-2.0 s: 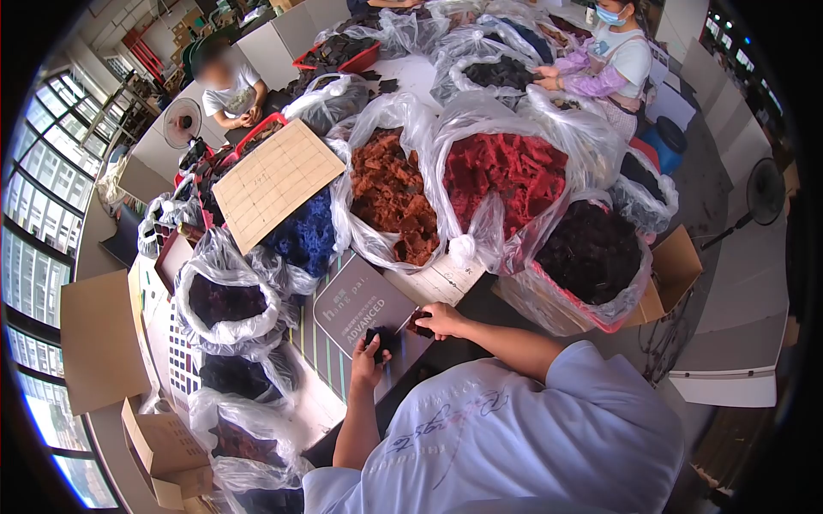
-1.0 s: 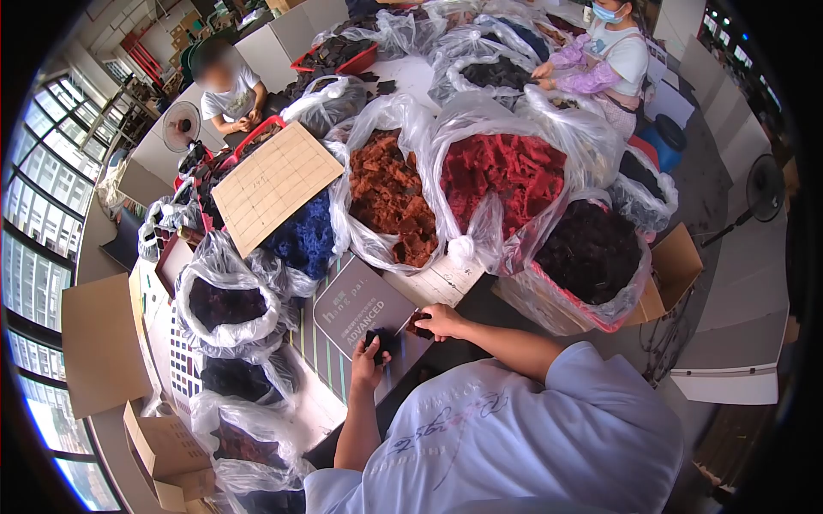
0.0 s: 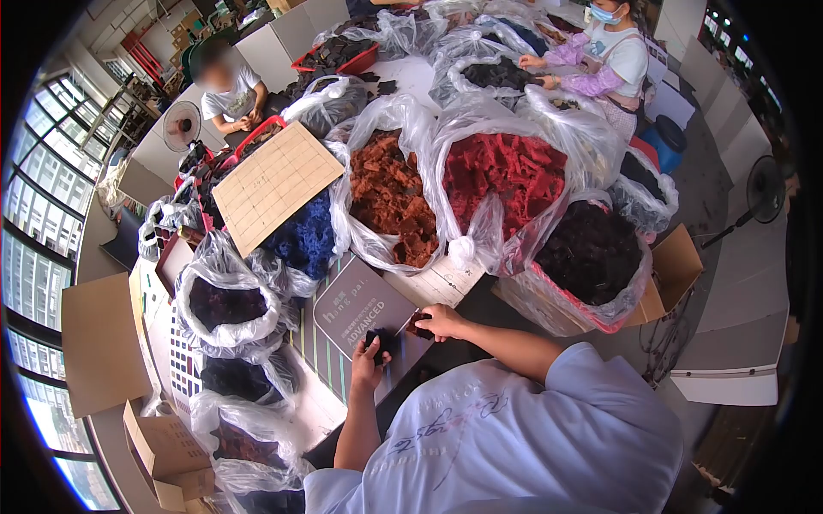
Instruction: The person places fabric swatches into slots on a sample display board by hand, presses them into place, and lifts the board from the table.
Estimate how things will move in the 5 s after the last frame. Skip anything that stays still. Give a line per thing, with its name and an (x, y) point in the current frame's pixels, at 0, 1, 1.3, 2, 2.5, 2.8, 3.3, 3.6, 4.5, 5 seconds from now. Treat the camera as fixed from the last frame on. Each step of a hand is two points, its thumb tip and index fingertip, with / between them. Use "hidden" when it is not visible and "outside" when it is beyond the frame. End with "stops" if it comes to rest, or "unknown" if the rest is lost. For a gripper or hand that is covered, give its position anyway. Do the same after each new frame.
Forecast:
bunch of dark navy fabric swatches: (381, 341) (382, 342) (384, 344) (347, 376) (341, 380) (341, 378) (330, 374) (333, 371) (344, 363) (343, 363)
bunch of rust-brown fabric swatches: (419, 324) (417, 326) (419, 327) (389, 340) (389, 336) (385, 337) (362, 349) stops
left hand: (377, 338)/(375, 337) (380, 339)/(379, 336) (383, 343)/(382, 341) (342, 379)/(341, 378) (338, 380)/(339, 379) (339, 378)/(340, 377) (326, 375)/(326, 374) (329, 374)/(328, 373) (340, 365)/(338, 361) (340, 365)/(340, 361)
right hand: (417, 323)/(420, 321) (414, 324)/(419, 322) (415, 324)/(418, 322) (387, 337)/(387, 335) (384, 334)/(388, 332) (380, 333)/(385, 334) (358, 345)/(364, 347) stops

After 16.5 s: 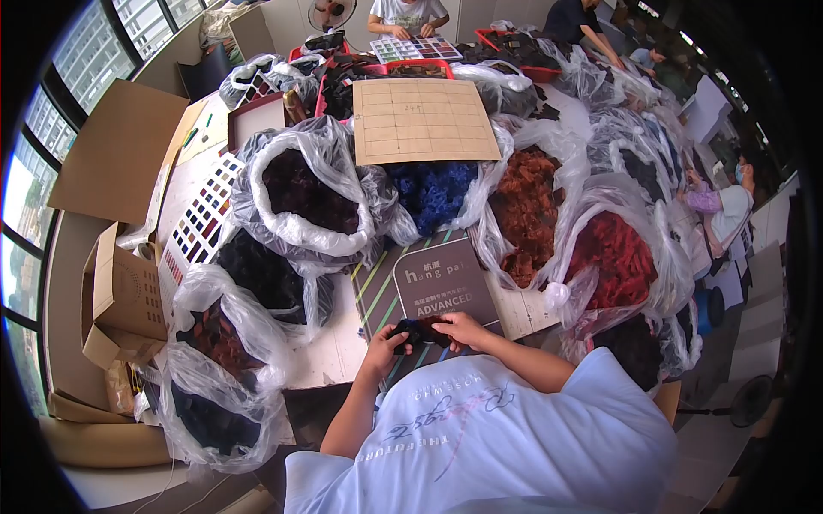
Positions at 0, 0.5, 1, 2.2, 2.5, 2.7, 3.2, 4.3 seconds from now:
bunch of dark navy fabric swatches: (408, 332) (408, 331) (408, 331) (401, 352) (399, 351) (399, 351) (404, 346) (408, 168)
bunch of rust-brown fabric swatches: (435, 329) (435, 329) (435, 329) (435, 327) (449, 329) (473, 324) (504, 253) (508, 163)
white swatch sample display board: (414, 49) (414, 49) (414, 49) (414, 49) (414, 49) (414, 49) (414, 49) (456, 119)
left hand: (406, 333)/(404, 332) (406, 333)/(404, 332) (406, 333)/(404, 332) (398, 351)/(395, 349) (396, 352)/(393, 351) (396, 352)/(394, 350) (400, 344)/(397, 342) (400, 168)/(401, 164)
right hand: (436, 326)/(434, 327) (436, 326)/(434, 327) (436, 326)/(434, 326) (438, 324)/(435, 325) (453, 328)/(449, 327) (478, 322)/(473, 320) (509, 251)/(504, 252) (512, 161)/(510, 166)

